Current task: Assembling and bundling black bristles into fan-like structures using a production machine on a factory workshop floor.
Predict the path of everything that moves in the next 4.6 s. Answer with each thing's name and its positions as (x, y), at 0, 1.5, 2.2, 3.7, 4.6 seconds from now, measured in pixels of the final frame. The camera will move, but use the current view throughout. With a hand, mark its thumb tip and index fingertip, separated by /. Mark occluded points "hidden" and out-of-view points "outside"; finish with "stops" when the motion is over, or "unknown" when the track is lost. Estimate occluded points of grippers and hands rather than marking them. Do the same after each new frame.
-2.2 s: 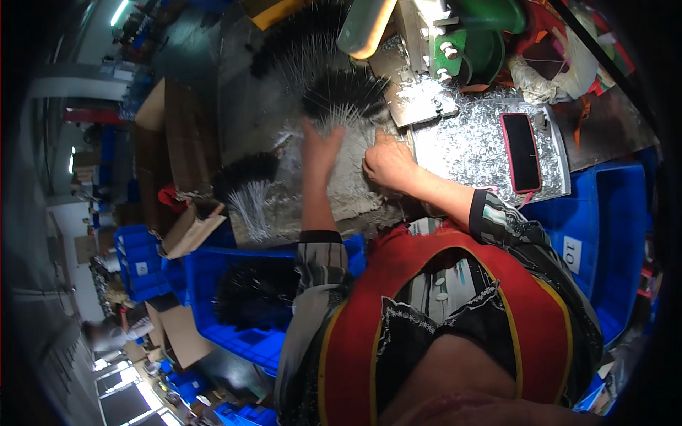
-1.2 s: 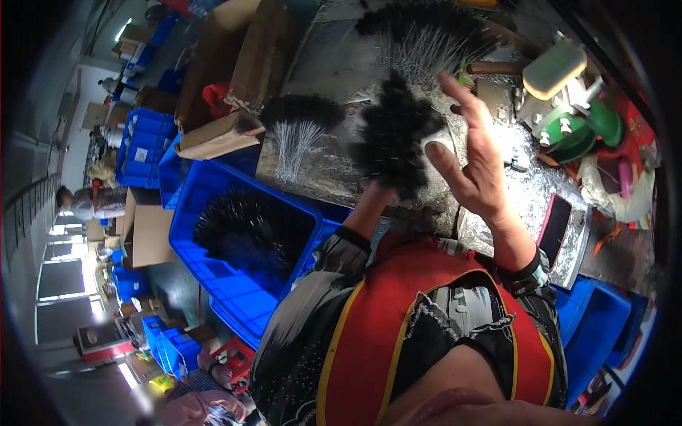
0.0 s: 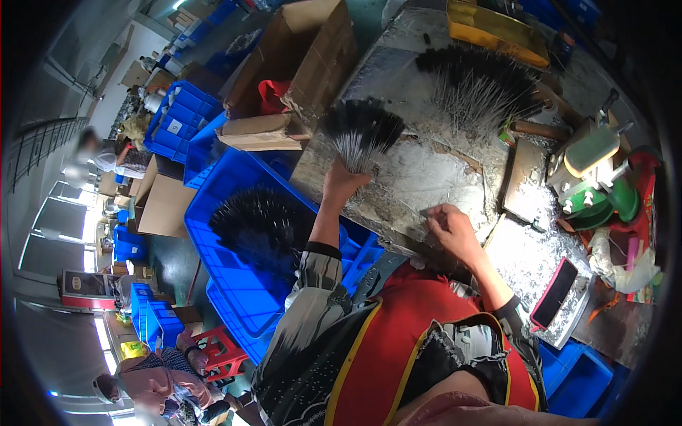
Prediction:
bundle of black wire-stem brushes: (359, 134) (499, 217) (573, 411) hidden hidden
left hand: (365, 175)/(349, 150) (371, 160)/(364, 148) (389, 150)/(371, 130) (383, 146)/(366, 125) (379, 136)/(364, 115)
right hand: (432, 220)/(436, 213) (470, 250)/(471, 240) (559, 408)/(556, 410) (536, 381)/(536, 380) (581, 386)/(584, 383)

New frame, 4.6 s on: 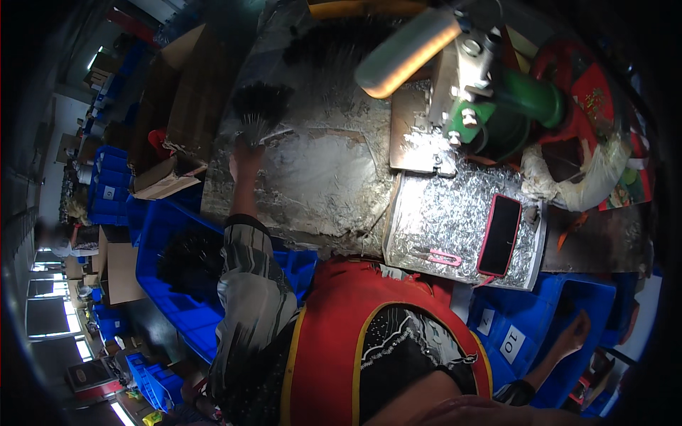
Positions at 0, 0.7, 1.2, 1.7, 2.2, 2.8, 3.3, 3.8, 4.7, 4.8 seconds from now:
fanned bundle of black wire-stem brushes: hidden hidden hidden (294, 57) (296, 52) (245, 58) (263, 115) (289, 113) (306, 118) (304, 116)
left hand: (262, 146)/(244, 132) (325, 73)/(299, 64) (339, 73)/(338, 73) (314, 76)/(317, 74) (316, 75)/(311, 70) (286, 85)/(287, 79) (292, 170)/(296, 159) (302, 137)/(314, 132) (330, 150)/(333, 135) (329, 150)/(332, 133)
right hand: (580, 314)/(583, 310) (401, 211)/(397, 207) (349, 157)/(350, 153) (334, 90)/(334, 81) (328, 81)/(323, 75) (319, 76)/(316, 71) (303, 24)/(288, 42) (316, 114)/(317, 129) (333, 150)/(332, 140) (329, 151)/(329, 138)

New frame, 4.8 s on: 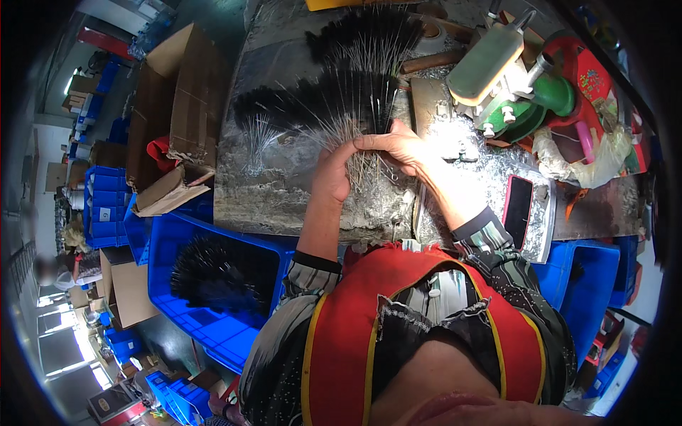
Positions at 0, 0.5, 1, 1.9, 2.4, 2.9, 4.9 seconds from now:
fanned bundle of black wire-stem brushes: (328, 110) (321, 110) (304, 113) (304, 111) (321, 118) (348, 143) (316, 150)
left hand: (356, 142)/(356, 126) (351, 148)/(351, 132) (325, 158)/(324, 149) (340, 138)/(335, 135) (348, 141)/(354, 140) (345, 138)/(348, 136) (362, 156)/(358, 146)
right hand: (360, 144)/(357, 131) (376, 139)/(379, 132) (370, 137)/(369, 135) (366, 143)/(364, 141) (361, 185)/(357, 165) (352, 137)/(356, 88) (378, 122)/(382, 124)

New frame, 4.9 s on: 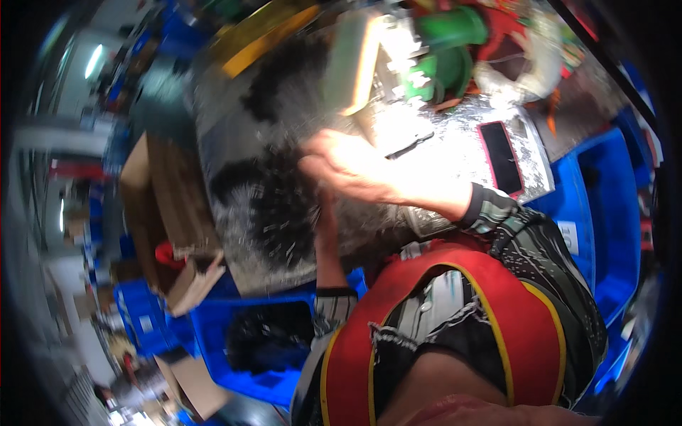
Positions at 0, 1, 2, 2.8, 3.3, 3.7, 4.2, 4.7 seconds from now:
fanned bundle of black wire-stem brushes: (286, 202) (322, 176) (318, 164) (313, 183) (328, 197) (338, 192) (324, 202) (312, 210)
left hand: (326, 188)/(320, 180) (366, 189)/(367, 185) (345, 216)/(344, 216) (336, 248)/(339, 244) (278, 242)/(291, 237) (308, 206)/(307, 194) (298, 187)/(294, 180) (309, 169)/(306, 162)
right hand: (309, 159)/(317, 157) (291, 258)/(291, 235) (333, 244)/(324, 224) (320, 271)/(316, 257) (318, 229)/(318, 220) (334, 228)/(328, 217) (295, 226)/(292, 206) (298, 190)/(301, 173)

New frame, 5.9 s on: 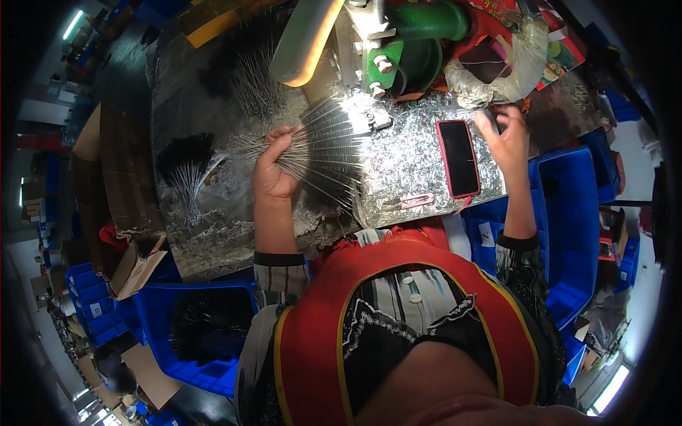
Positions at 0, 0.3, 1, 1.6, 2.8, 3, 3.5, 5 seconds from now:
fanned bundle of black wire-stem brushes: (314, 147) (326, 141) (323, 135) (324, 131) (327, 136) (324, 134) hidden (324, 130)
left hand: (289, 139)/(285, 128) (302, 129)/(299, 118) (301, 117)/(298, 108) (299, 114)/(298, 105) (308, 115)/(312, 106) (301, 117)/(306, 108) unknown
right hand: (481, 111)/(492, 104) (488, 74)/(488, 80) (499, 64)/(509, 89) (501, 60)/(508, 76) (495, 71)/(496, 82) (500, 64)/(504, 77) (505, 60)/(514, 77) (500, 67)/(506, 81)

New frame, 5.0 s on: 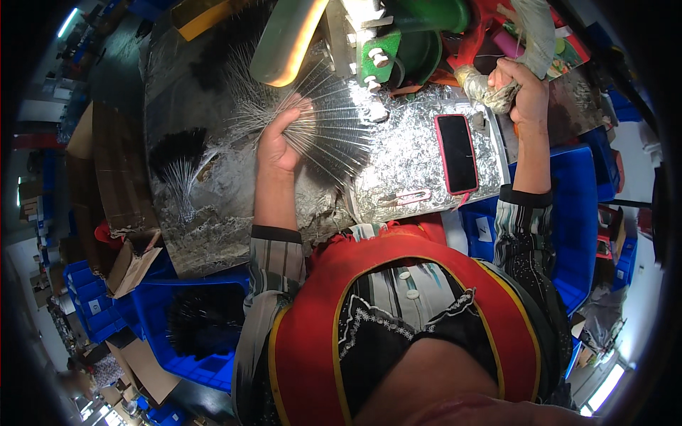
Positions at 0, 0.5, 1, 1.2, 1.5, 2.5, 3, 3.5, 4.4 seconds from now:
left hand: (296, 111)/(298, 96) (296, 110)/(299, 96) (294, 107)/(294, 94) (294, 109)/(294, 95) (296, 112)/(295, 97) (295, 111)/(299, 100) (295, 107)/(299, 96) (292, 104)/(292, 95) (286, 97)/(287, 94)

